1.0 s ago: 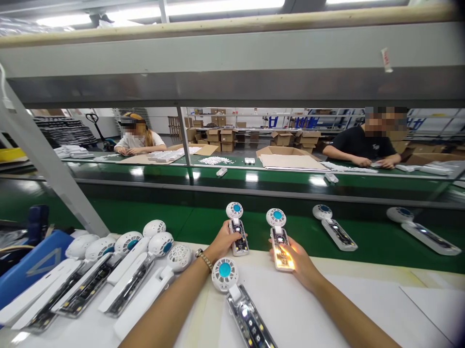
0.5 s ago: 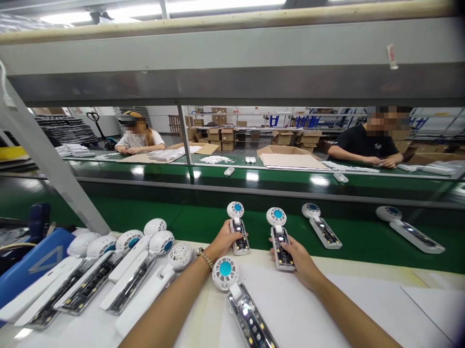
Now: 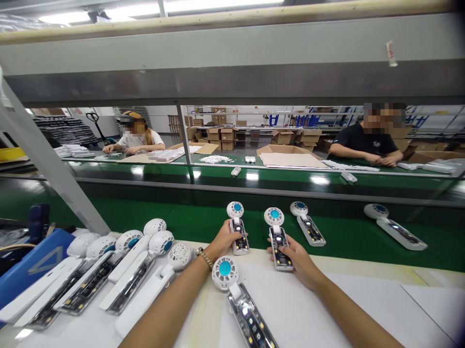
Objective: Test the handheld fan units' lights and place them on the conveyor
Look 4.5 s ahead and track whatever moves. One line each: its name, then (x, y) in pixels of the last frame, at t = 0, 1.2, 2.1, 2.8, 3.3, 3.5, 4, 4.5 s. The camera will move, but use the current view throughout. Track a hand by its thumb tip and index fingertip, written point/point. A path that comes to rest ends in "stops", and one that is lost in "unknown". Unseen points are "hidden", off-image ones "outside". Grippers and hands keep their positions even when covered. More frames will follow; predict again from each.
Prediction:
white handheld fan with teal hub: (238, 229) (237, 229) (169, 305) (176, 289) stops
white handheld fan with teal hub: (278, 241) (279, 240) (204, 322) (216, 323) stops
white handheld fan with teal hub: (243, 304) (243, 304) (243, 304) (275, 327) (340, 295) (335, 295) (306, 294) (286, 288)
white handheld fan with teal hub: (307, 224) (307, 224) (307, 224) (307, 224) (239, 214) (250, 219) (238, 249) (238, 255)
left hand: (244, 235)/(237, 222) (243, 236)/(237, 222) (183, 261)/(185, 252) (232, 227)/(229, 220) (244, 214)/(237, 211) (250, 215)/(248, 217) (243, 250)/(244, 239) (245, 257)/(244, 243)
right hand: (277, 243)/(274, 236) (277, 244)/(275, 234) (206, 308)/(204, 292) (263, 325)/(259, 301) (332, 302)/(317, 273) (330, 304)/(314, 274) (306, 302)/(296, 276) (289, 302)/(282, 271)

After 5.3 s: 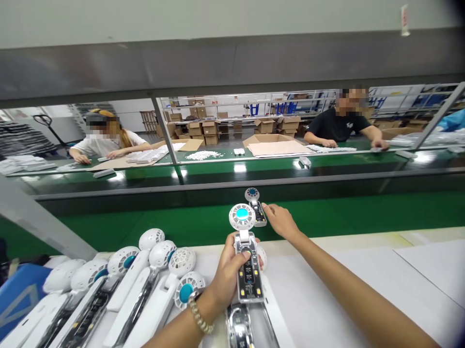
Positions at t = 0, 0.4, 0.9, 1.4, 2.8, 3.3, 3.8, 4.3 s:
white handheld fan with teal hub: (247, 255) (245, 254) (259, 249) (262, 247) (259, 248) stops
white handheld fan with teal hub: (256, 207) (254, 214) (302, 246) stops
left hand: (251, 251)/(249, 240) (254, 250)/(250, 238) (258, 255)/(252, 238) (261, 255)/(253, 239) (258, 253)/(251, 237) (261, 257)/(253, 238) stops
right hand: (262, 207)/(264, 219) (250, 211)/(251, 219) (301, 246)/(294, 235) (297, 248)/(289, 239) (296, 246)/(290, 237) (298, 251)/(291, 237) stops

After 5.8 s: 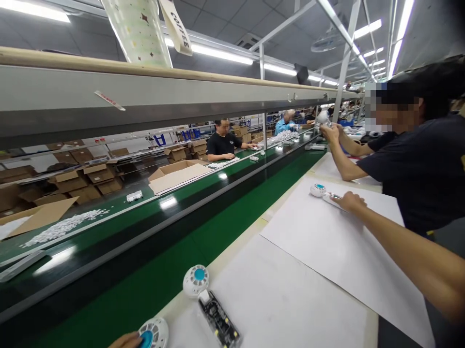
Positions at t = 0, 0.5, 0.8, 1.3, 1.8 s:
white handheld fan with teal hub: (331, 196) (270, 212) outside outside outside
right hand: (328, 195)/(336, 197) (271, 217)/(271, 216) (194, 319)/(191, 322) outside outside

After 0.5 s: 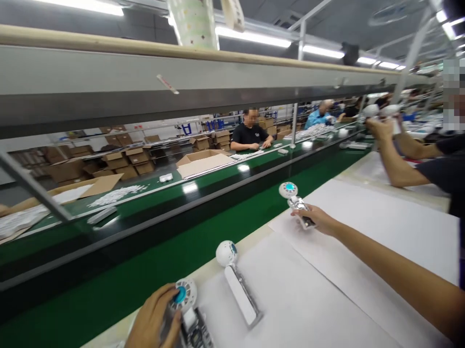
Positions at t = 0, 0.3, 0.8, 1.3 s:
white handheld fan with teal hub: (297, 206) (186, 309) outside outside
right hand: (295, 212)/(295, 212) (218, 287)/(215, 289) (188, 335)/(179, 321) (189, 334)/(177, 318)

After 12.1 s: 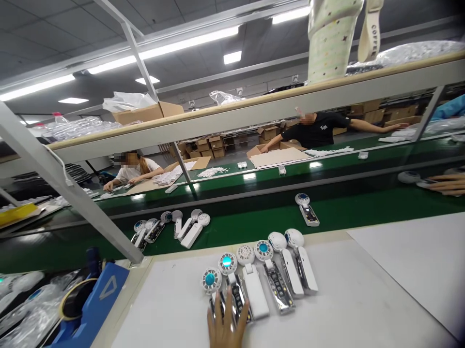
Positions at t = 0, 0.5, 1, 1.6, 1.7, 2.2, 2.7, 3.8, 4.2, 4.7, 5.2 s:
white handheld fan with teal hub: (216, 298) (224, 232) (222, 221) stops
white handheld fan with teal hub: (235, 287) (236, 228) (232, 214) stops
white handheld fan with teal hub: (252, 281) (257, 236) (255, 220) stops
white handheld fan with teal hub: (274, 276) (274, 276) (274, 276) (305, 223) (304, 211) (291, 215) stops
white handheld fan with teal hub: (286, 264) (286, 264) (286, 264) (318, 222) (316, 210) (305, 211) stops
white handheld fan with teal hub: (302, 259) (302, 259) (302, 259) (334, 226) (331, 214) (317, 215) stops
white handheld fan with teal hub: (307, 210) (307, 210) (307, 210) (307, 210) (307, 210) (277, 209) (272, 239) (240, 261) (242, 270) (234, 266) (239, 256)
left hand: (257, 336)/(250, 297) (252, 244)/(254, 231) (264, 268)/(265, 246) (314, 248)/(307, 225) (307, 232)/(303, 216) (266, 224)/(260, 215) (259, 247)/(255, 235) (248, 246)/(251, 244) (247, 247)/(250, 246) (245, 246)/(249, 253) (247, 248)/(250, 253)

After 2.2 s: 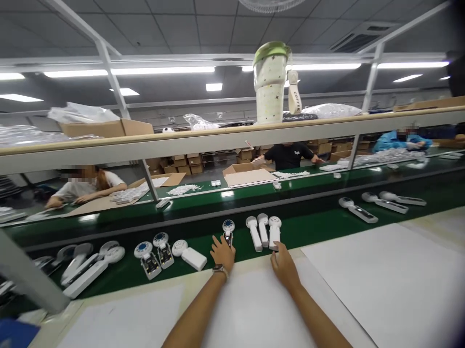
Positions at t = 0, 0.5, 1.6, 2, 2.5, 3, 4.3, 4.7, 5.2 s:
white handheld fan with teal hub: (228, 234) (203, 276) (134, 315) (136, 335) (121, 316) (164, 290) (120, 326) (126, 322) (137, 312)
left hand: (232, 248)/(227, 238) (222, 275)/(219, 261) (208, 275)/(214, 272) (208, 276)/(212, 275) (205, 276)/(210, 284) (208, 277)/(212, 283) (209, 280)/(208, 264) stops
right hand: (274, 254)/(273, 243) (218, 265)/(222, 260) (214, 271)/(218, 258) (213, 276)/(218, 262) (219, 292)/(213, 277) (216, 292)/(212, 277) (214, 305)/(208, 286) stops

